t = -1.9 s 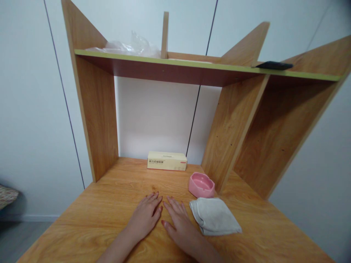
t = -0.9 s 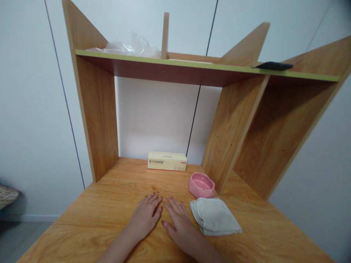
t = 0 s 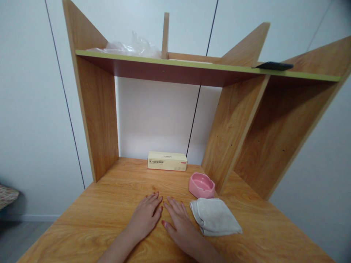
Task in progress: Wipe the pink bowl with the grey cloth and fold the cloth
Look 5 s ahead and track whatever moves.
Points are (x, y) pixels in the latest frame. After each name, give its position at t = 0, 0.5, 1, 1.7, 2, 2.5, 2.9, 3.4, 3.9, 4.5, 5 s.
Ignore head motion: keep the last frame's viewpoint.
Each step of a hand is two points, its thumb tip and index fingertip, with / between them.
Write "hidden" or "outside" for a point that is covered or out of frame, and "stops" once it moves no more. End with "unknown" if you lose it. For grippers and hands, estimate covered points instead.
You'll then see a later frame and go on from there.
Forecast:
pink bowl: (202, 186) (202, 186) (202, 186) (202, 186) (202, 186) (202, 186) (202, 186) (202, 186) (200, 186) (154, 183) (134, 181)
left hand: (161, 209)/(163, 199) (162, 209)/(163, 199) (161, 209)/(163, 199) (162, 209)/(163, 199) (161, 209)/(163, 199) (161, 209)/(163, 199) (161, 209)/(163, 200) (163, 209)/(165, 201) (173, 221)/(168, 231) (175, 226)/(168, 235) (168, 230)/(166, 235)

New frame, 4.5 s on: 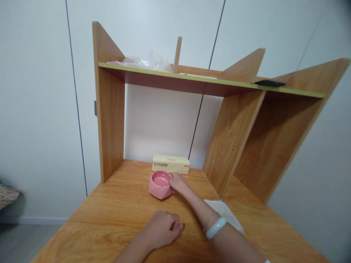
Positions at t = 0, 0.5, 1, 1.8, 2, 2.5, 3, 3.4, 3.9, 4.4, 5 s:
pink bowl: (161, 184) (142, 182) stops
grey cloth: (225, 214) (225, 214) (225, 214) (210, 217) (209, 214) (145, 194) (139, 208) stops
left hand: (182, 225)/(175, 234) (174, 229)/(173, 234) (174, 228)/(174, 233) (182, 226)/(175, 235) (181, 227)/(175, 236) (187, 246)/(188, 246) (185, 242)/(184, 246) (185, 235)/(179, 244) (185, 231)/(179, 242) stops
right hand: (174, 182)/(172, 184) (152, 181)/(149, 183) (150, 181)/(149, 183) (218, 221)/(208, 211) (224, 231)/(211, 220) (152, 204)/(149, 196) (154, 193)/(153, 191) (178, 209)/(182, 194) (178, 208)/(180, 196) (178, 208)/(180, 196) unknown

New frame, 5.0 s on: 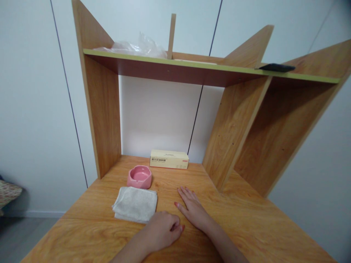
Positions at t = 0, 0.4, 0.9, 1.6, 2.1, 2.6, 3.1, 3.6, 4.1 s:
pink bowl: (140, 178) (140, 178) (140, 178) (142, 177) (140, 178) (144, 177) (163, 188) (160, 190) (164, 191)
grey cloth: (135, 205) (135, 205) (135, 205) (137, 205) (192, 199) (203, 187) (171, 174) (170, 184) (179, 194)
left hand: (182, 225)/(176, 237) (182, 226)/(176, 237) (182, 226)/(176, 236) (136, 169)/(136, 167) (138, 175)/(132, 175) (141, 176)/(138, 173) (157, 186)/(153, 177) (158, 190)/(155, 175) (165, 195)/(163, 175)

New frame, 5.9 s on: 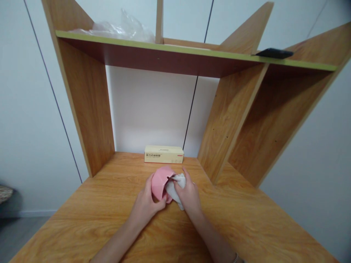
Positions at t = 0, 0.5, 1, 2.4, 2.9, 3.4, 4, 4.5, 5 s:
pink bowl: (163, 183) (168, 189) (164, 187) (166, 185) (163, 187) (166, 189) (165, 180) (166, 187) (167, 191)
grey cloth: (175, 188) (180, 185) (179, 188) (180, 189) (177, 191) (180, 186) (176, 198) (180, 194) (181, 191)
left hand: (166, 196)/(157, 174) (169, 202)/(161, 177) (163, 192)/(154, 171) (166, 194)/(154, 171) (165, 197)/(159, 183) (168, 200)/(161, 183) (168, 195)/(161, 179) (169, 199)/(162, 189) (169, 201)/(163, 184)

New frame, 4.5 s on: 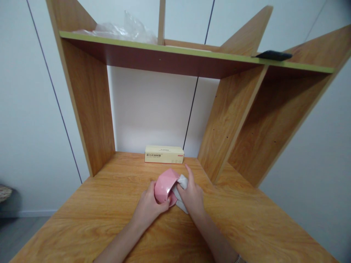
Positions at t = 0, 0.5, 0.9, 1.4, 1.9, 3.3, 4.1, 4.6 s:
pink bowl: (166, 186) (168, 191) (166, 179) (163, 182) (165, 185) (164, 188) (163, 180) (154, 182)
grey cloth: (180, 194) (181, 191) (177, 196) (174, 192) (175, 203) (175, 195) (174, 198) (180, 194)
left hand: (170, 198)/(163, 189) (170, 200)/(163, 184) (169, 195)/(155, 171) (163, 194)/(154, 175) (160, 198)/(159, 175) (165, 199)/(157, 175) (164, 192)/(155, 173) (149, 180)/(150, 180)
right hand: (179, 183)/(186, 167) (177, 184)/(184, 165) (178, 183)/(179, 170) (175, 184)/(183, 168) (172, 184)/(183, 169) (174, 185)/(182, 168) (175, 182)/(181, 169) (185, 178)/(187, 178)

